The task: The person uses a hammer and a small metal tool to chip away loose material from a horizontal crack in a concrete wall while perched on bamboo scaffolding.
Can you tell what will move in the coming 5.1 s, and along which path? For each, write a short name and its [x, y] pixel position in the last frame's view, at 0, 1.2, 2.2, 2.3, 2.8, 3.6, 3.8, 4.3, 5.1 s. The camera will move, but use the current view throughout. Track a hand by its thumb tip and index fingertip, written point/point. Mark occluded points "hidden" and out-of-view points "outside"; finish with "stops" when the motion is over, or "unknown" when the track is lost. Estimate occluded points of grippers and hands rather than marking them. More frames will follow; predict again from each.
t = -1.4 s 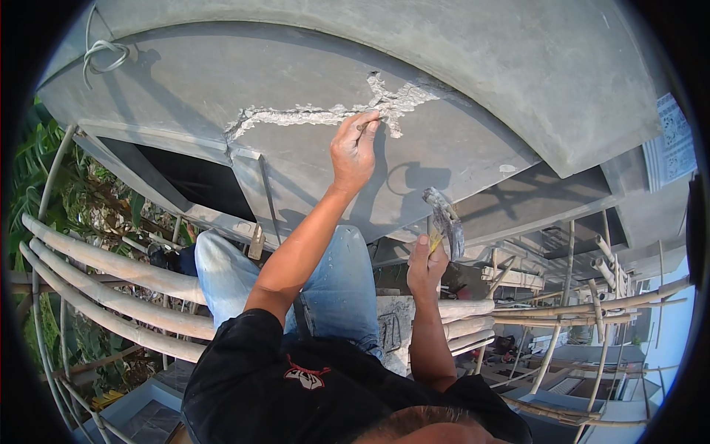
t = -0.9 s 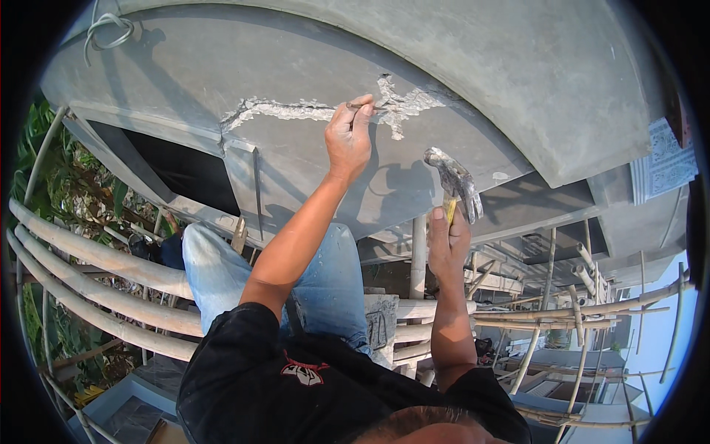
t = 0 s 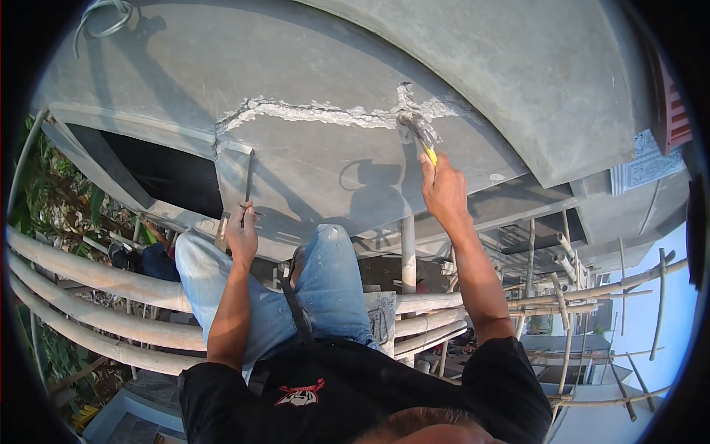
claw hammer with yellow handle: [425, 142] [439, 129] [440, 136] [426, 138] [422, 154] [397, 250] [413, 237] [456, 162] [432, 125]
small nail-like metal chisel: [245, 206] [233, 208] [231, 209] [232, 213] [235, 209] [385, 105] [391, 104] [390, 103] [389, 111]
left hand: [248, 208]/[250, 202] [235, 208]/[238, 204] [234, 208]/[237, 204] [233, 206]/[236, 201] [235, 212]/[239, 207] [387, 112]/[394, 107] [393, 106]/[397, 103] [391, 107]/[394, 103] [396, 114]/[398, 112]
right hand: [422, 161]/[435, 164] [432, 153]/[440, 164] [423, 151]/[436, 162] [422, 155]/[434, 166] [420, 168]/[430, 178] [395, 262]/[389, 270] [411, 256]/[404, 260] [453, 184]/[460, 185] [442, 149]/[461, 151]

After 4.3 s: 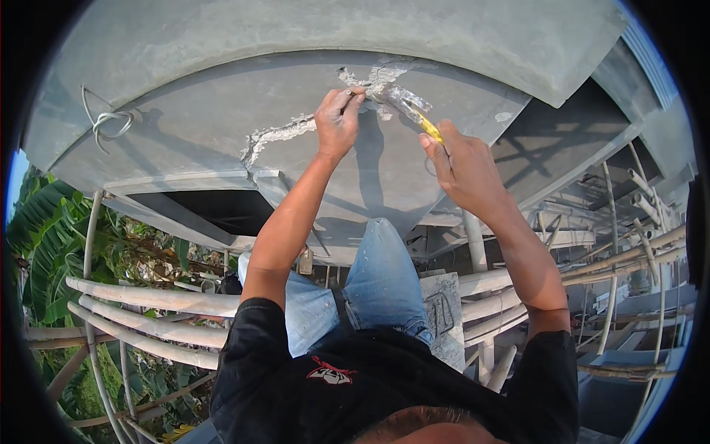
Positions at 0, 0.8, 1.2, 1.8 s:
claw hammer with yellow handle: [420, 120] [379, 96] [371, 99] [367, 85]
left hand: [357, 96]/[360, 91] [367, 99]/[367, 97] [369, 106]/[369, 97] [365, 99]/[365, 95]
right hand: [424, 143]/[439, 141] [397, 114]/[419, 107] [381, 116]/[406, 107] [380, 104]/[409, 99]

